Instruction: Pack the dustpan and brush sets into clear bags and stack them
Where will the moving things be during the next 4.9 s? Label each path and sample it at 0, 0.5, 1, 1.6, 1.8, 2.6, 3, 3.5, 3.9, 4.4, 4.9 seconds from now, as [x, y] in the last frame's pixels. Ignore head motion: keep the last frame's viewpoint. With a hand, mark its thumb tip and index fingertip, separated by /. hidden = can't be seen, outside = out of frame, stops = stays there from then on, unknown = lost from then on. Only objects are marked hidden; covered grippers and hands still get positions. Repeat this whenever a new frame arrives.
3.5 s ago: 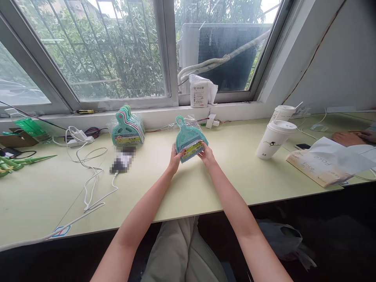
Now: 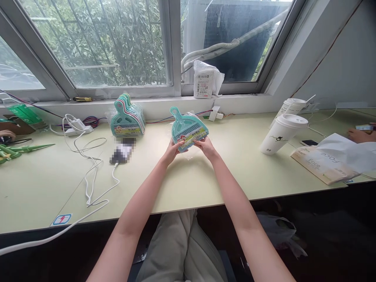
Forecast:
teal dustpan and brush set in clear bag: [188, 129] [186, 131] [183, 135] [186, 140] [189, 136] [176, 112] stops
left hand: [185, 142]/[183, 134] [182, 142]/[179, 134] [176, 143]/[177, 140] [176, 138]/[182, 141] [183, 145]/[178, 136] [167, 117]/[167, 117] [168, 116]/[165, 113] [167, 122]/[165, 118] [142, 128]/[139, 120] [120, 133]/[110, 128] [119, 127]/[113, 126]
right hand: [194, 140]/[196, 134] [194, 140]/[194, 138] [198, 138]/[195, 137] [198, 142]/[200, 136] [200, 140]/[202, 135] [187, 118]/[186, 114] [187, 117]/[189, 111] [190, 125]/[188, 121] [184, 141]/[183, 141] [177, 146]/[176, 149] [177, 147]/[174, 149]

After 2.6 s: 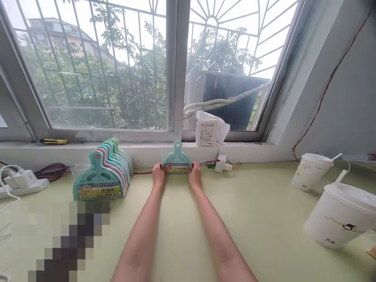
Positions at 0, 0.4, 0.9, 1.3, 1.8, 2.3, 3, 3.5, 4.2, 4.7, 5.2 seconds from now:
teal dustpan: [99, 179] [99, 179] [99, 179] [99, 179] [106, 178] [107, 181] [185, 188] [180, 200] [184, 217] [178, 235] [198, 206]
teal hand brush with blue bristles: [99, 181] [99, 181] [99, 181] [99, 181] [106, 180] [107, 183] [187, 191] [182, 203] [186, 219] [181, 235] [199, 208]
yellow printed label card: [100, 191] [100, 191] [100, 191] [100, 191] [101, 194] [100, 196] [191, 209] [189, 222] [194, 238] [196, 264] [211, 228]
clear plastic bag: [99, 177] [99, 177] [99, 177] [99, 177] [106, 177] [107, 179] [185, 189] [180, 200] [181, 214] [170, 219] [92, 213]
left hand: [165, 167]/[166, 167] [166, 165]/[163, 161] [165, 178]/[163, 171] [125, 195]/[122, 181] [91, 196]/[77, 186] [91, 187]/[83, 184] [175, 201]/[168, 197] [174, 216]/[164, 204] [151, 209]/[154, 206] [158, 209]/[157, 210] [136, 212]/[127, 196]
right hand: [191, 170]/[189, 164] [190, 167]/[192, 159] [196, 182]/[194, 176] [194, 221]/[191, 221] [182, 238]/[179, 240] [182, 237]/[175, 239] [199, 231]/[192, 222] [200, 217]/[196, 226] [200, 229]/[201, 217] [199, 246]/[195, 227] [212, 219]/[214, 211]

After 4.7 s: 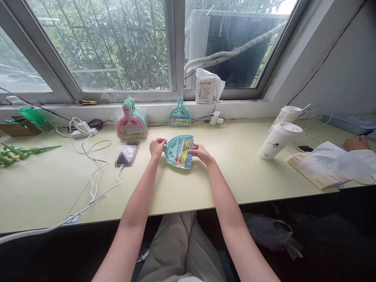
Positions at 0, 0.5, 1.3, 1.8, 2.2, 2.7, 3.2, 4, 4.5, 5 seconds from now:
teal dustpan: [178, 151] [191, 141] [184, 146] [192, 147] [180, 140] [179, 152] [187, 159] [199, 161] [198, 158] [195, 150]
teal hand brush with blue bristles: [180, 151] [192, 141] [185, 148] [188, 150] [196, 145] [210, 153] [194, 154] [200, 163] [199, 160] [193, 153]
yellow printed label card: [184, 153] [195, 145] [221, 142] stops
clear plastic bag: [174, 147] [132, 138] [141, 148] stops
left hand: [167, 139]/[166, 141] [155, 136]/[149, 129] [174, 141]/[177, 143] [181, 141]/[185, 139] [170, 140]/[171, 133] [168, 145]/[167, 145] [180, 149]/[179, 154] [184, 154]/[186, 149] [181, 154]/[184, 155] [187, 145]/[187, 142]
right hand: [188, 151]/[187, 146] [197, 144]/[199, 141] [211, 142]/[203, 145] [194, 140]/[192, 143] [203, 137]/[198, 139] [204, 149]/[206, 148] [193, 146]/[194, 146] [192, 156]/[194, 154] [191, 155]/[192, 154] [191, 142]/[192, 143]

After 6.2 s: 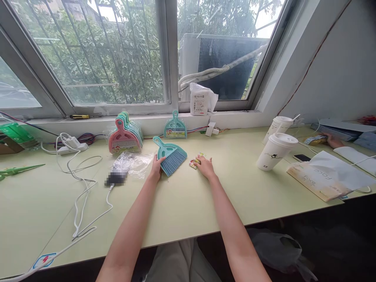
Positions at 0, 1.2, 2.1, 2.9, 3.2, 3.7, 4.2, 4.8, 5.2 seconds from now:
teal dustpan: [170, 156] [177, 155] [183, 156] [184, 161] [178, 162] [179, 152] [181, 152] [185, 150] [186, 150]
teal hand brush with blue bristles: [171, 157] [178, 156] [183, 157] [184, 162] [180, 162] [180, 153] [182, 152] [185, 150] [186, 150]
yellow printed label card: [196, 161] [181, 160] [186, 159] [187, 162] [182, 163] [183, 156] [184, 157] [189, 155] [190, 155]
clear plastic bag: [134, 164] [134, 164] [151, 152] [151, 153] [160, 149] [167, 141] [172, 144] [178, 144] [177, 146]
left hand: [166, 156]/[162, 153] [175, 161]/[172, 154] [164, 163]/[164, 166] [155, 160]/[157, 158] [163, 157]/[166, 157] [159, 149]/[156, 147] [173, 154]/[177, 153] [183, 159]/[169, 147] [177, 158]/[179, 158]

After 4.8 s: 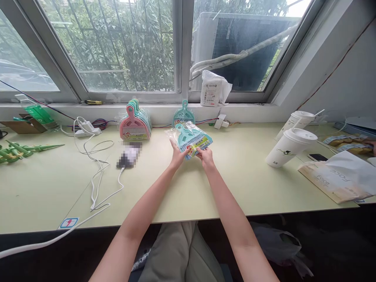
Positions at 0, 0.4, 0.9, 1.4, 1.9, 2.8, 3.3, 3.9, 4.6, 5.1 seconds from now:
teal dustpan: [192, 139] [193, 139] [190, 138] [180, 143] [190, 137] [190, 141] [183, 145] [190, 143] [186, 127] [181, 117]
teal hand brush with blue bristles: [193, 140] [194, 140] [191, 138] [182, 140] [191, 138] [191, 142] [184, 145] [190, 144] [186, 129] [181, 119]
yellow printed label card: [197, 145] [197, 145] [196, 142] [191, 143] [194, 143] [193, 149] [187, 151] [191, 149] [186, 134] [182, 125]
clear plastic bag: [186, 133] [185, 135] [186, 134] [179, 139] [189, 134] [190, 142] [183, 145] [189, 143] [186, 126] [181, 117]
left hand: [190, 149]/[177, 136] [184, 147]/[186, 147] [189, 149]/[189, 143] [188, 150]/[191, 142] [184, 141]/[183, 138] [186, 149]/[184, 143] [177, 149]/[180, 146] [185, 145]/[182, 138] [177, 135]/[177, 135] [174, 125]/[171, 123]
right hand: [196, 147]/[199, 146] [195, 147]/[198, 145] [191, 147]/[194, 145] [185, 150]/[187, 147] [195, 144]/[198, 143] [197, 148]/[196, 149] [198, 148]/[197, 148] [200, 150]/[204, 143] [197, 134]/[198, 132] [191, 123]/[191, 117]

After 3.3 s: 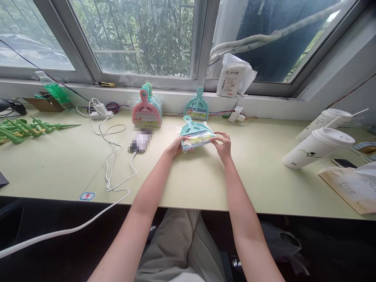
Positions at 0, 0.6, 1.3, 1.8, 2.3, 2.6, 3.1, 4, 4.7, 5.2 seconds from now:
teal dustpan: [196, 134] [203, 133] [199, 116] [194, 106] [194, 105] [193, 107] [193, 107] [195, 104] stops
teal hand brush with blue bristles: [196, 135] [203, 134] [199, 118] [194, 107] stops
yellow printed label card: [199, 141] [203, 140] [198, 124] [194, 114] stops
clear plastic bag: [196, 135] [203, 133] [199, 115] [194, 105] [194, 104] [193, 106] [193, 106] [195, 103] stops
pink dustpan and brush set in clear bag: [146, 112] [146, 112] [146, 112] [146, 112] [146, 112] [146, 112] [145, 115] hidden [156, 94] [198, 134]
left hand: [188, 138]/[191, 135] [198, 135]/[194, 127] [189, 123]/[189, 123] [185, 113]/[182, 111] [184, 117]/[181, 113] [158, 115]/[155, 110] [137, 116]/[130, 113] unknown
right hand: [211, 139]/[209, 138] [212, 141]/[216, 135] [209, 125]/[211, 123] [204, 112]/[205, 106] [197, 117]/[204, 106] [198, 127]/[196, 118] [191, 132]/[190, 125] [196, 121]/[194, 116] [197, 127]/[193, 119] [207, 143]/[203, 149]

